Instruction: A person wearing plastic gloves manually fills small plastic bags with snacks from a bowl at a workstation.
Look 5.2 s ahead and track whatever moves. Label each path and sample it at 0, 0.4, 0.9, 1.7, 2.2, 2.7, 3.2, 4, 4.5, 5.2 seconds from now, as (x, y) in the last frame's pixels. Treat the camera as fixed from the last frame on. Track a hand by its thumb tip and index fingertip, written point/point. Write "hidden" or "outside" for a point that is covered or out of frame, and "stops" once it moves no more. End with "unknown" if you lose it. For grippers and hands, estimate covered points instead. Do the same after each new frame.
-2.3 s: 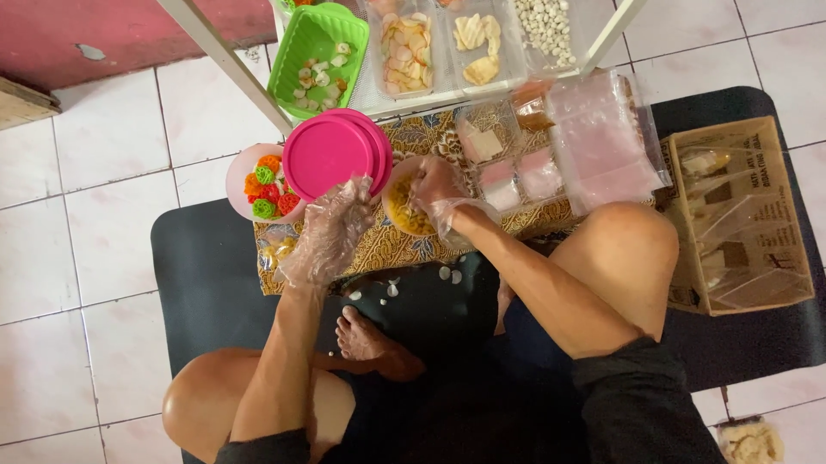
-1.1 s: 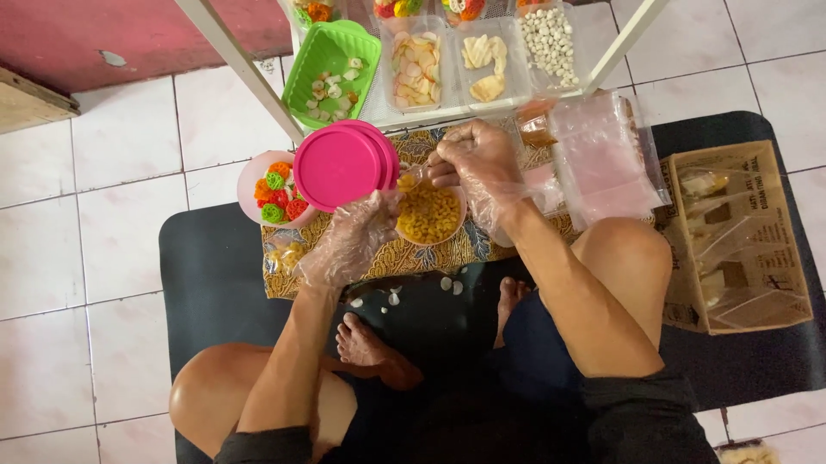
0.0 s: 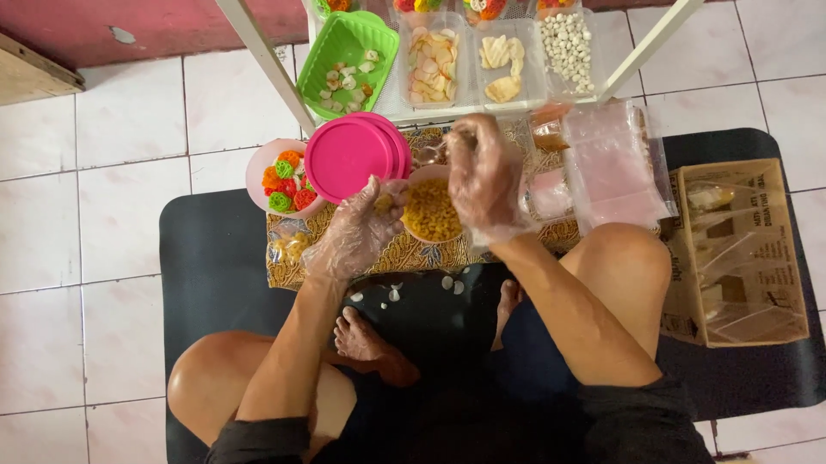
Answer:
small clear plastic spoon: (432, 152) (434, 192) (427, 199) (428, 200) (445, 178) (434, 176) (432, 158) (436, 203) (434, 205) (451, 166)
small clear plastic snack bag: (386, 200) (380, 198) (379, 198) (377, 197) (385, 201) (411, 199) (402, 197) (386, 193) (383, 192) (395, 193)
left hand: (371, 176)/(403, 182) (366, 178)/(386, 176) (368, 179)/(379, 180) (363, 173)/(386, 176) (372, 180)/(393, 180) (393, 174)/(417, 188) (385, 169)/(414, 176) (369, 171)/(401, 175) (366, 173)/(398, 176) (379, 173)/(407, 178)
right hand: (459, 127)/(454, 129) (440, 167)/(431, 177) (427, 185)/(413, 182) (438, 179)/(439, 176) (463, 149)/(462, 142) (450, 151)/(448, 145) (462, 141)/(455, 140) (441, 188)/(439, 189) (438, 188)/(439, 184) (474, 141)/(472, 132)

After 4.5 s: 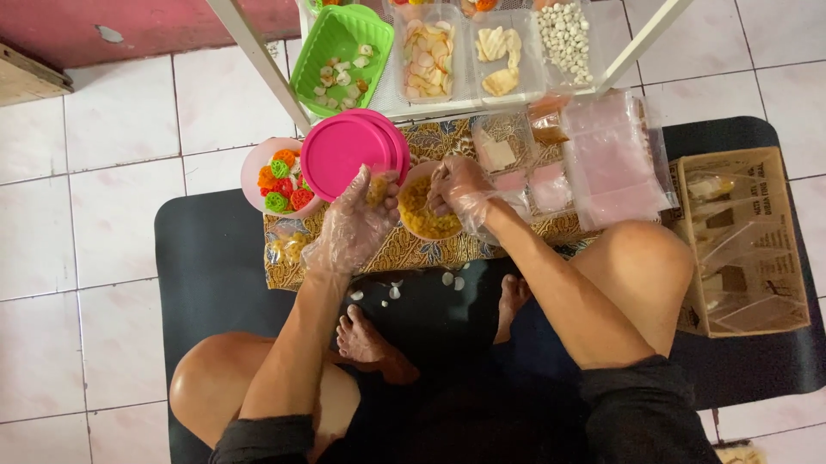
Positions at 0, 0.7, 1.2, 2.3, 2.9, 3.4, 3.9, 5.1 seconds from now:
small clear plastic spoon: (430, 200) (449, 160) (438, 166) (422, 161) (428, 187) (430, 198) (430, 198) (463, 146)
small clear plastic snack bag: (378, 188) (389, 189) (413, 194) (405, 187) (387, 181) (384, 182) (384, 180) (394, 178)
left hand: (360, 169)/(393, 172) (373, 169)/(402, 173) (398, 163)/(428, 180) (394, 175)/(407, 154) (408, 189)/(387, 151) (405, 192)/(388, 154) (405, 190)/(387, 152) (412, 191)/(401, 158)
right hand: (434, 183)/(434, 179) (468, 134)/(466, 126) (442, 142)/(441, 138) (434, 143)/(429, 138) (426, 176)/(434, 183) (436, 176)/(431, 179) (435, 177)/(438, 169) (481, 122)/(481, 115)

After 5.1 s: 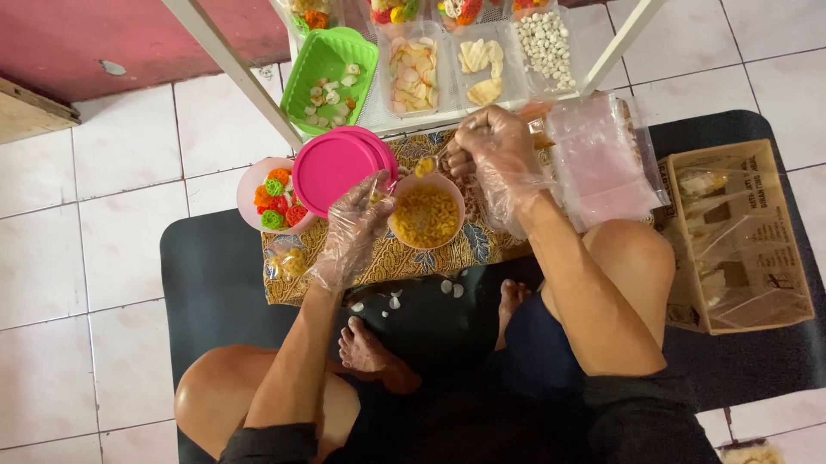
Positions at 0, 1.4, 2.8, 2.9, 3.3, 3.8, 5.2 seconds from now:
small clear plastic spoon: (436, 157) (409, 214) stops
small clear plastic snack bag: (379, 191) (394, 178) (406, 164) stops
left hand: (397, 202)/(385, 171) (411, 192)/(396, 156) (438, 185)/(408, 156) (436, 187)/(407, 156) (410, 178)/(391, 151) (401, 177)/(386, 154) (411, 177)/(395, 154)
right hand: (459, 132)/(459, 125) (422, 159)/(420, 155) (413, 158)/(412, 155) (412, 158)/(412, 157) (412, 157)/(412, 156) (410, 158)/(409, 166) (413, 157)/(411, 157)

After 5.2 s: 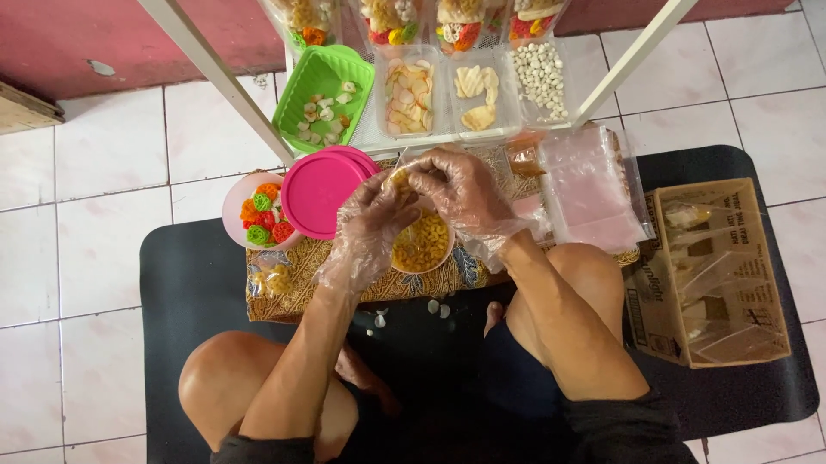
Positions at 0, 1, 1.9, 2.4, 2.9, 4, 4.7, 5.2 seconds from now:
small clear plastic snack bag: (403, 180) (406, 198) (406, 204) (407, 206) (405, 209) (376, 235) (301, 266) hidden
left hand: (411, 192)/(395, 169) (411, 186)/(409, 180) (410, 185)/(400, 176) (411, 188)/(399, 174) (405, 188)/(388, 170) (369, 214)/(358, 200) (300, 247)/(299, 243) (294, 253)/(296, 246)
right hand: (414, 174)/(412, 173) (416, 180)/(414, 173) (421, 181)/(418, 167) (416, 180)/(415, 166) (417, 182)/(418, 167) (382, 200)/(381, 186) (355, 203)/(357, 190) (378, 201)/(381, 187)

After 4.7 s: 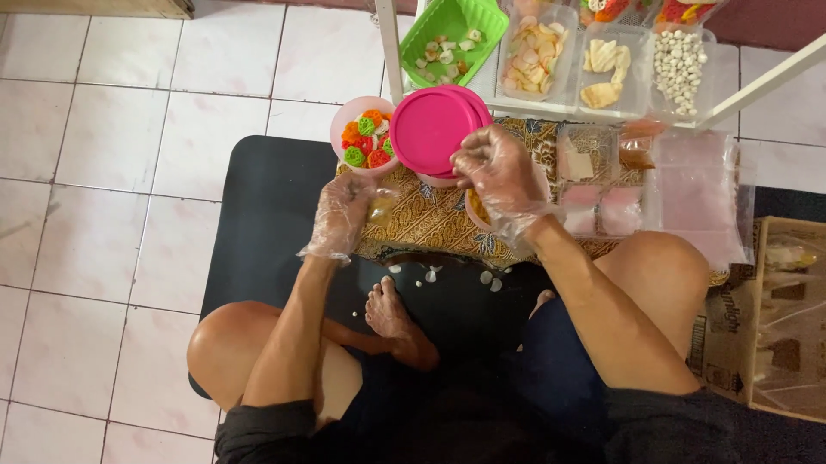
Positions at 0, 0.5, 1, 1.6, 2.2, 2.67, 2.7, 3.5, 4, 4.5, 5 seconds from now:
small clear plastic snack bag: hidden hidden hidden hidden hidden (596, 195) (597, 196) (571, 182) (546, 177) (499, 182) (509, 173)
left hand: (384, 185)/(384, 181) (365, 193)/(368, 187) (376, 208)/(371, 191) (390, 207)/(367, 170) (469, 230)/(437, 217) (494, 246)/(472, 215) (494, 247)/(473, 213) (540, 205)/(536, 197) (517, 205)/(514, 199) (497, 185)/(499, 180) (508, 175)/(502, 157)
right hand: (453, 154)/(459, 142) (479, 157)/(485, 144) (606, 134)/(617, 123) (611, 196)/(613, 199) (593, 204)/(585, 204) (579, 218)/(581, 210) (577, 219)/(581, 210) (589, 199)/(595, 203) (533, 192)/(538, 174) (508, 181)/(503, 169) (512, 161)/(525, 148)

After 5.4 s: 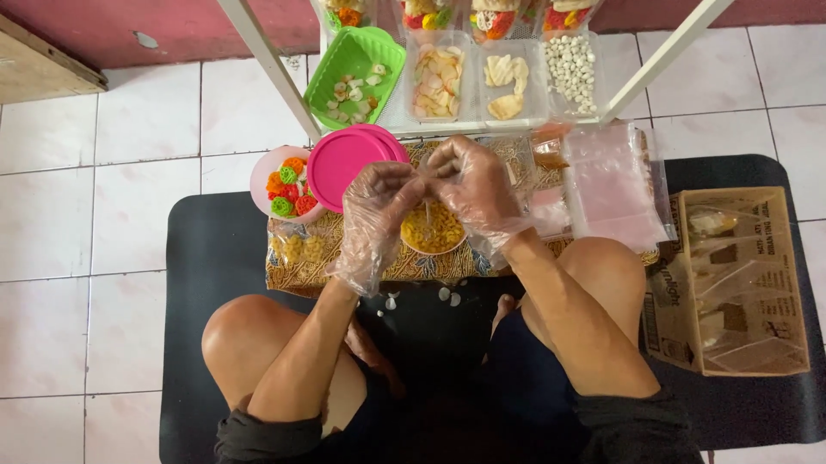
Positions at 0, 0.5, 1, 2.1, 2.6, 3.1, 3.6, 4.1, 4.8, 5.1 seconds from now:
small clear plastic snack bag: (425, 188) (414, 190) (411, 191) (410, 187) (411, 190) (409, 190) (411, 191) (417, 185) (408, 180) (410, 181)
left hand: (426, 183)/(413, 170) (413, 177)/(405, 169) (406, 187)/(398, 178) (417, 181)/(404, 165) (410, 182)/(404, 170) (406, 184)/(400, 162) (400, 180)/(401, 156) (427, 195)/(417, 173) (425, 192)/(410, 164) (403, 202)/(422, 177)
right hand: (420, 178)/(430, 167) (414, 181)/(423, 171) (414, 180)/(415, 176) (412, 173)/(422, 169) (409, 179)/(417, 176) (416, 183)/(411, 184) (407, 195)/(405, 198) (408, 175)/(421, 192) (402, 191)/(405, 193) (412, 180)/(416, 194)

